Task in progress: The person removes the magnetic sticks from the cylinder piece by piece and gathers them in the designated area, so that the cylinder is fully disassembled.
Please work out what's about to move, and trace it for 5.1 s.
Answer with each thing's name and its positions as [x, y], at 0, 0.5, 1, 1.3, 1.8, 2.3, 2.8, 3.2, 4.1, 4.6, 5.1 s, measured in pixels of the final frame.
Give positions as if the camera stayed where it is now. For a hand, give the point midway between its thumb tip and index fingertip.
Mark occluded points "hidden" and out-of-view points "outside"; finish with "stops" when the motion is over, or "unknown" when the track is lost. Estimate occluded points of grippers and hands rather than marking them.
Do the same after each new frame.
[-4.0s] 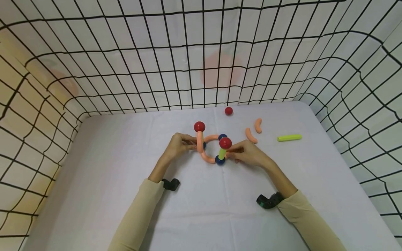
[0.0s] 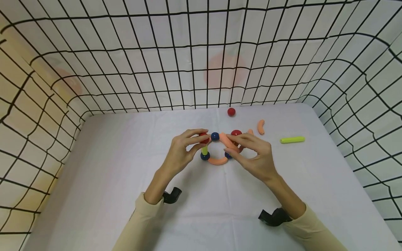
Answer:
orange curved stick: [228, 142] [256, 122] [252, 129] [248, 137] [247, 143] [247, 141] stops
right hand: [230, 145] [257, 125] [254, 128] [249, 135] [247, 141] [249, 141] [249, 140] [249, 139] [214, 137] [203, 141] [208, 134]

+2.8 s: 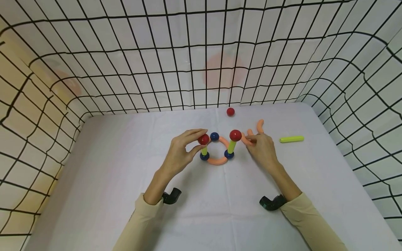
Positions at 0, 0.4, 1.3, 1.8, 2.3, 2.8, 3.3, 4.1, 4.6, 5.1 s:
red ball: [203, 139] [203, 139] [203, 139] [203, 139] [206, 133] [244, 108] [240, 118] [238, 111] [235, 110] [232, 110]
right hand: [249, 140] [249, 138] [214, 136] [202, 141] [207, 134] [245, 109] [243, 118] [240, 111] [238, 109] [236, 109]

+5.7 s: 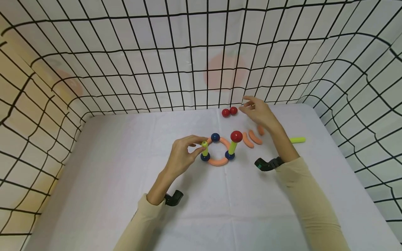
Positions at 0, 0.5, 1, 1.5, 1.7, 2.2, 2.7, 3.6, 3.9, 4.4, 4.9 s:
lime green straight stick: [205, 149] [205, 148] [205, 148] [205, 149] [207, 150] [213, 157] [215, 159] [217, 162] [216, 165] [215, 165] [227, 159]
left hand: [210, 144] [208, 145] [207, 148] [208, 150] [210, 153] [210, 155] stops
right hand: [243, 103] [213, 133] [205, 146] [206, 149] [207, 151] [214, 159] [217, 161] [219, 165] [219, 167] [219, 169] [234, 161]

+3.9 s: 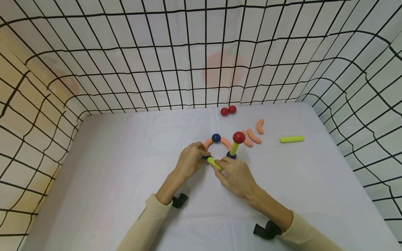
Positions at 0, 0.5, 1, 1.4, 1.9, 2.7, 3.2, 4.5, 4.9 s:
ring of orange curved sticks and blue balls: [218, 151] [218, 152] [219, 152] [216, 153] [208, 156] [201, 156] [200, 154] [203, 154] [203, 154]
red ball: [239, 137] [239, 137] [238, 139] [235, 140] [225, 145] [215, 147] stops
lime green straight stick: [215, 164] [214, 164] [226, 159] [273, 144] [292, 144] [293, 146] [294, 145] stops
lime green straight stick: [234, 149] [234, 149] [234, 149] [232, 152] [222, 157] [214, 159] stops
left hand: [212, 157] [211, 157] [210, 157] [209, 158] [199, 159] [192, 158] [191, 156] [214, 152] [218, 153]
right hand: [217, 167] [217, 168] [233, 160] [281, 147] [299, 143] [301, 146] [295, 142] [223, 142] [215, 150]

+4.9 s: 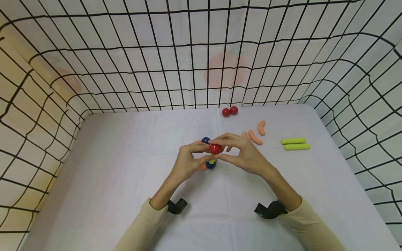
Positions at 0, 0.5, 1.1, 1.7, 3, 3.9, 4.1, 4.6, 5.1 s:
red ball: [215, 149] [217, 145] [231, 134] [229, 147] [212, 116] stops
lime green straight stick: [212, 160] [213, 157] [213, 156] [213, 156] [212, 155] [251, 146] [267, 148] [296, 152] [299, 153]
left hand: [218, 154] [218, 154] [218, 154] [218, 154] [214, 159] [217, 163] [216, 163] [215, 166] [214, 167]
right hand: [216, 151] [219, 148] [233, 134] [230, 148] [213, 154] [256, 149] [273, 150] [304, 152] [307, 154]

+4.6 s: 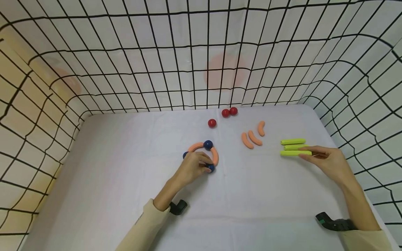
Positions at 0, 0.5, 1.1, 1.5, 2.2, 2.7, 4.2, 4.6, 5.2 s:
left hand: [215, 167] [213, 168] [212, 170] [211, 170] [211, 171] [211, 171] [210, 173] [210, 173] [204, 170]
right hand: [303, 153] [306, 154] [299, 149] [261, 144] [213, 164] [213, 168] [215, 168] [215, 168] [212, 166]

